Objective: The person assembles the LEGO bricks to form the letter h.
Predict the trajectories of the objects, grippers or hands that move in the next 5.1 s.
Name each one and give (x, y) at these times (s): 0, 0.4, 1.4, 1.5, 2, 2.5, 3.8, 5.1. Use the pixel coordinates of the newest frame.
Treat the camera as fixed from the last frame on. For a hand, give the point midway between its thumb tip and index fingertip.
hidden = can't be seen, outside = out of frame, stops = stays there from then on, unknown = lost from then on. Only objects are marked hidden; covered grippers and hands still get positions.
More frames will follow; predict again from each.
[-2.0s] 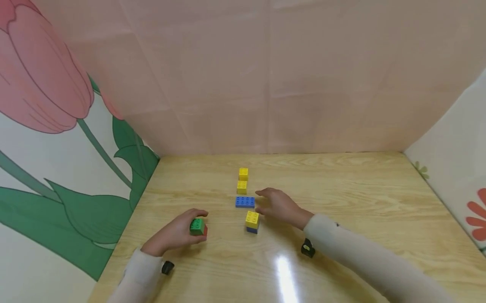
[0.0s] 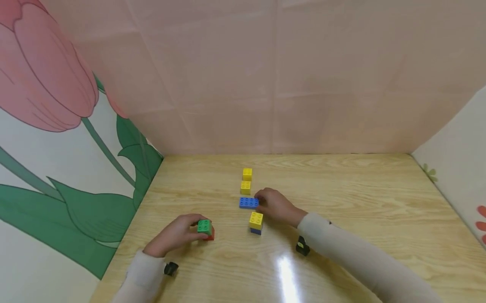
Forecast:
green and red brick stack: (206, 229) (207, 229) (215, 223) (216, 223) (220, 220) (227, 219) (229, 216) (232, 217)
long blue brick: (249, 203) (249, 203) (256, 194) (257, 196) (255, 197) (254, 199) (251, 201) (241, 210)
left hand: (218, 231) (220, 230) (228, 226) (229, 225) (233, 222) (239, 220) (243, 219) (247, 219)
right hand: (264, 204) (264, 204) (272, 197) (273, 197) (272, 198) (270, 201) (267, 203) (257, 212)

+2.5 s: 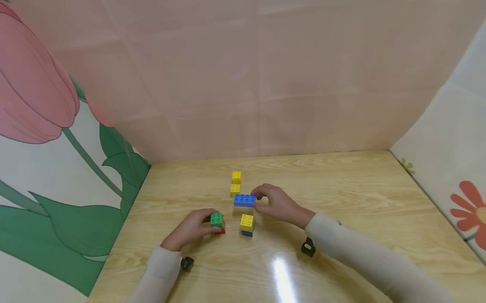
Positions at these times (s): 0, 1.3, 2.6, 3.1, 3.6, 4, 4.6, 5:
green and red brick stack: (218, 222) (220, 219) (224, 220) (225, 223) (228, 224) stops
long blue brick: (245, 200) (241, 203) (232, 212) stops
left hand: (231, 223) (235, 222) (239, 222) (240, 223) (243, 223) stops
right hand: (261, 202) (258, 203) (248, 213) (248, 216) stops

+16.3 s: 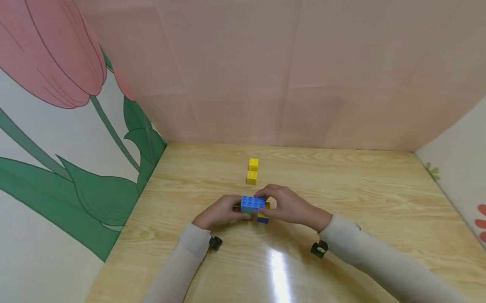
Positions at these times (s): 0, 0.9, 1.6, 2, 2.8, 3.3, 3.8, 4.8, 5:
square yellow brick: (251, 178) (251, 178) (251, 178) (251, 178) (252, 177) (256, 179) (260, 179) (253, 190) (253, 192)
right hand: (265, 206) (266, 179) (262, 177) (262, 176) (264, 178) (268, 179) (271, 179) (263, 191) (263, 193)

